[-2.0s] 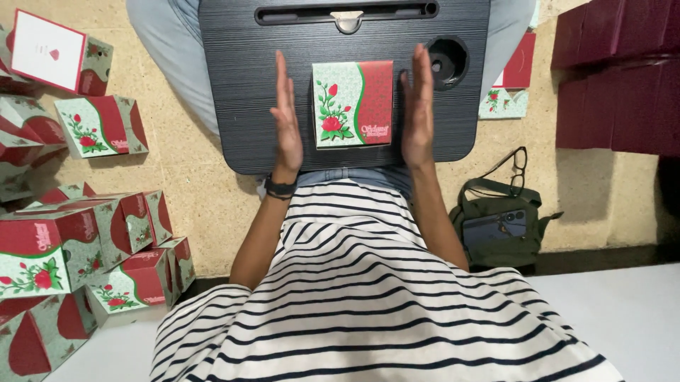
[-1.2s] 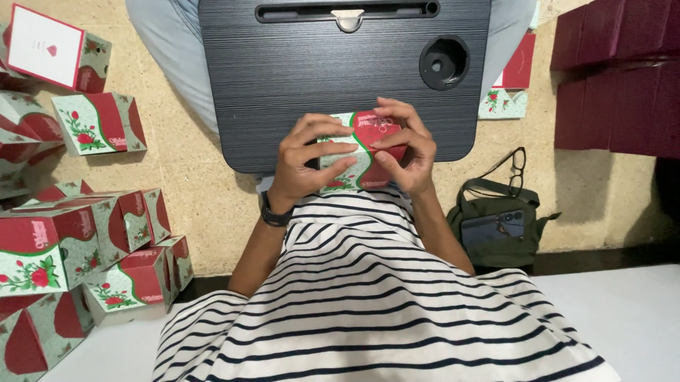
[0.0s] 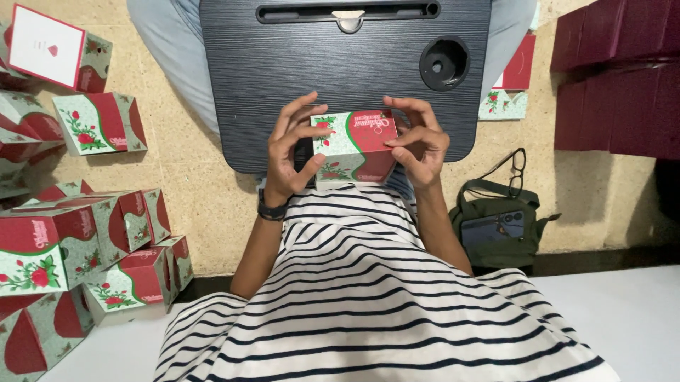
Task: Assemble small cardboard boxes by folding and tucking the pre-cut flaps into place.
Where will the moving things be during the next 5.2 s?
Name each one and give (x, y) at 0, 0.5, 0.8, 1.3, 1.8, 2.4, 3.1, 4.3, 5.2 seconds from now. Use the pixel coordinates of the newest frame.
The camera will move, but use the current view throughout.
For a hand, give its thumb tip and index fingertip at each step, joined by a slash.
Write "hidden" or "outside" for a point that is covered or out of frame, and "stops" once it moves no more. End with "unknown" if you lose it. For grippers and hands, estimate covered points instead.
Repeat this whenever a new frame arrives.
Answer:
red and green rose-print box: (354, 145) (351, 142) (339, 130) (341, 133) (344, 137) (346, 137) (346, 138) (341, 120) (360, 134)
left hand: (325, 157)/(331, 133) (313, 137)/(310, 105) (292, 107)/(292, 88) (338, 186)/(308, 91) (335, 182)/(315, 95) (335, 183)/(316, 95) (337, 181)/(317, 95) (332, 173)/(289, 85) (337, 183)/(308, 100)
right hand: (393, 151)/(390, 145) (390, 139)/(385, 113) (355, 148)/(362, 111) (337, 167)/(325, 121) (342, 178)/(318, 120) (343, 180)/(314, 123) (346, 184)/(317, 130) (389, 179)/(409, 84) (366, 166)/(397, 91)

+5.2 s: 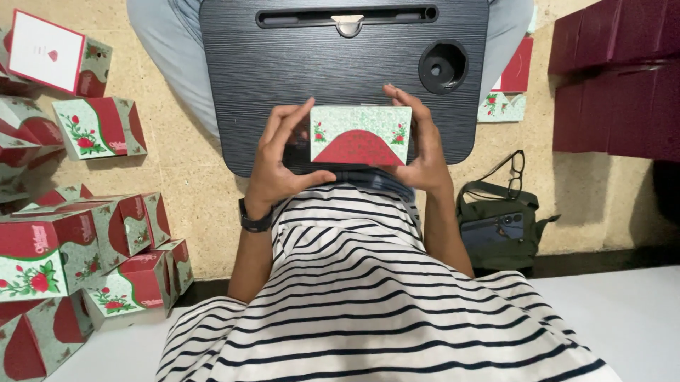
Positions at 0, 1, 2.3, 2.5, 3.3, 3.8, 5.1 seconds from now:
red and green rose-print box: (360, 135) (346, 128) (337, 127) (334, 130) (331, 134) (332, 132) (341, 113)
left hand: (337, 184)/(308, 101) (317, 157)/(306, 133) (333, 157)/(335, 154) (332, 161)/(333, 156) (322, 165)/(284, 110) (323, 160)/(289, 102) (328, 162)/(326, 145)
right hand: (366, 166)/(396, 92) (376, 153)/(383, 139) (355, 162)/(359, 156) (353, 152)/(353, 153) (368, 148)/(373, 142) (370, 144)/(372, 142) (400, 155)/(404, 103)

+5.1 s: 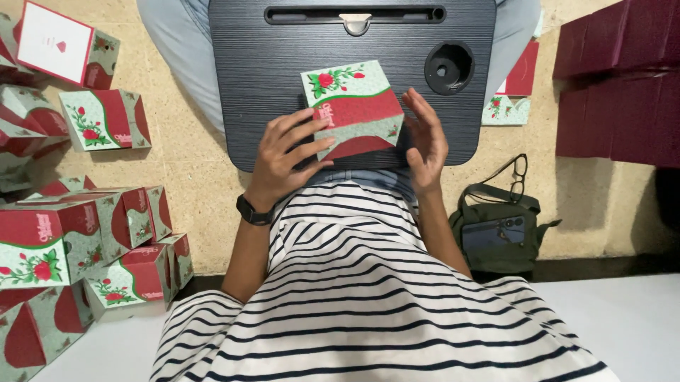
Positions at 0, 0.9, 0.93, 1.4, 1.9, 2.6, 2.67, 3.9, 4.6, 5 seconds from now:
red and green rose-print box: (353, 109) (169, 154) (118, 171) outside outside (28, 260) stops
black lap desk: (352, 76) (352, 76) (352, 76) (352, 76) (352, 76) (352, 76) (352, 76) (355, 82) (368, 91) (367, 97)
left hand: (335, 159)/(335, 142) (236, 178)/(180, 86) (206, 185)/(130, 94) (14, 259)/outside (26, 262)/outside (65, 188)/outside (113, 168)/outside (303, 87)/(258, 52) (289, 93)/(241, 72) (277, 104)/(233, 90)
right hand: (409, 154)/(413, 102) (363, 140)/(372, 110) (366, 138)/(375, 109) (361, 136)/(369, 108) (361, 133)/(368, 106) (397, 129)/(406, 103) (416, 125)/(426, 99) (482, 112)/(485, 123) (483, 130)/(482, 132) (491, 127)/(491, 129)

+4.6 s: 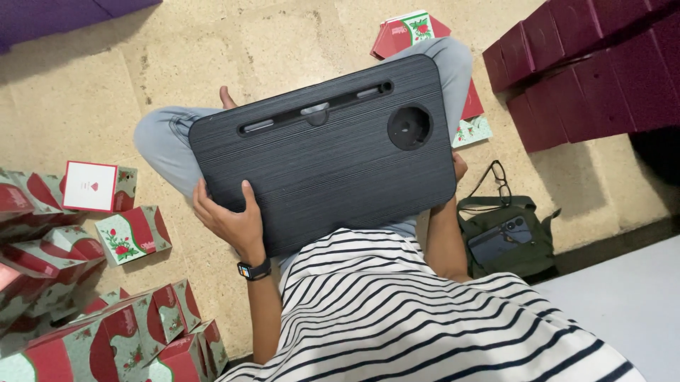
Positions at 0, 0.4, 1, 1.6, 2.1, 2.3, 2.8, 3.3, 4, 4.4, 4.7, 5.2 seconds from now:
black lap desk: (325, 157) (326, 162) (317, 158) (313, 161) (307, 155) stops
flat die-cut cardboard box blank: (470, 106) (470, 106) (470, 102) (471, 93) (417, 79) (381, 132) (385, 139) (373, 114) (213, 182) (217, 178) stops
left hand: (245, 183)/(202, 179) (238, 194)/(199, 194) (225, 196)/(218, 209) (221, 198)/(212, 210) (229, 195)/(205, 196) (265, 189)/(282, 180) (338, 185)/(321, 170) (323, 196)/(320, 189) (278, 190)/(279, 171) (319, 182)/(314, 162) (309, 174)/(309, 161) (305, 175)/(306, 160)
right hand: (440, 158)/(441, 160) (446, 153)/(448, 155) (456, 141)/(459, 147) (472, 136)/(470, 141) (397, 131)/(408, 138) (320, 176)/(329, 182) (477, 136)/(517, 127) (427, 131)/(429, 131) (298, 230)/(289, 213) (274, 247)/(273, 229) (252, 258)/(245, 239) (255, 250)/(243, 239)

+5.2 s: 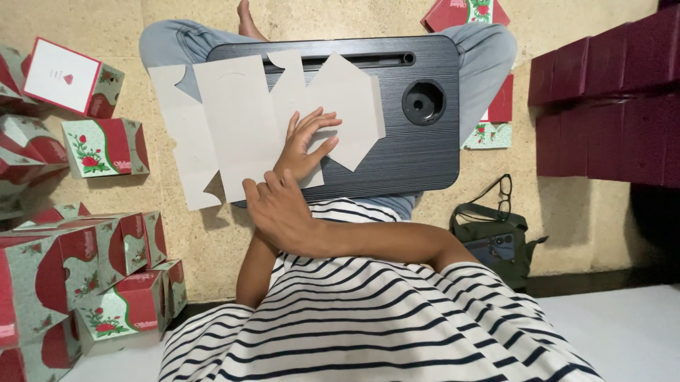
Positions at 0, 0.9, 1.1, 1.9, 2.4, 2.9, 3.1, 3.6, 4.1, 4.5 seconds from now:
flat die-cut cardboard box blank: (268, 121) (268, 120) (269, 123) (275, 126) stops
left hand: (339, 140)/(342, 124) (357, 166)/(346, 127) (345, 138)/(340, 132) (347, 145)/(345, 133) (348, 154)/(348, 141) (335, 151)/(331, 114) (324, 156)/(316, 114) (350, 150)/(316, 115) (342, 142)/(322, 117) (344, 141)/(324, 112)
right hand: (262, 204)/(254, 190) (274, 210)/(261, 192) (268, 211)/(260, 188) (265, 210)/(267, 195) (292, 183)/(290, 164) (370, 150)/(393, 108) (375, 150)/(403, 106) (350, 149)/(391, 100) (342, 142)/(365, 103) (330, 89)/(357, 46)

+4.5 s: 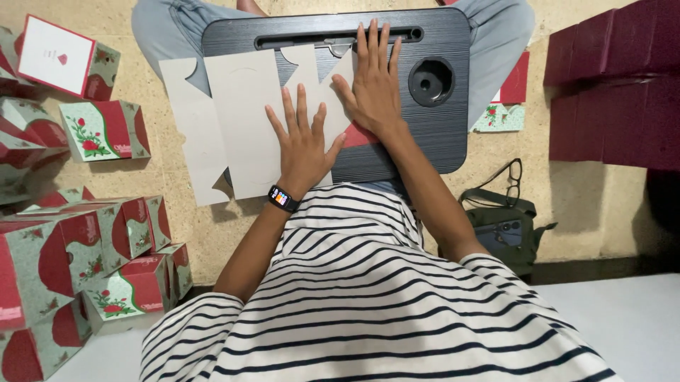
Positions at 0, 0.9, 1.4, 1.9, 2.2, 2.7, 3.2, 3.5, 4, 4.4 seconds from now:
flat die-cut cardboard box blank: (278, 117) (281, 118) (284, 119) (286, 120) (285, 121) (283, 122) (285, 122) (287, 122) (305, 115) (306, 113)
left hand: (347, 131)/(325, 101) (253, 119)/(211, 95) (368, 170)/(372, 139) (334, 159)/(364, 138) (348, 149)/(353, 145) (350, 140)/(351, 92) (350, 141)/(344, 96) (332, 113)/(329, 67) (337, 85)/(326, 25) (332, 81)/(338, 49)
right hand: (332, 76)/(361, 29) (341, 83)/(356, 44) (346, 79)/(358, 46) (355, 82)/(361, 56) (365, 82)/(368, 73) (354, 128)/(353, 103) (341, 124)/(366, 87) (342, 124)/(370, 86) (360, 118)/(389, 76) (359, 115)/(370, 84)

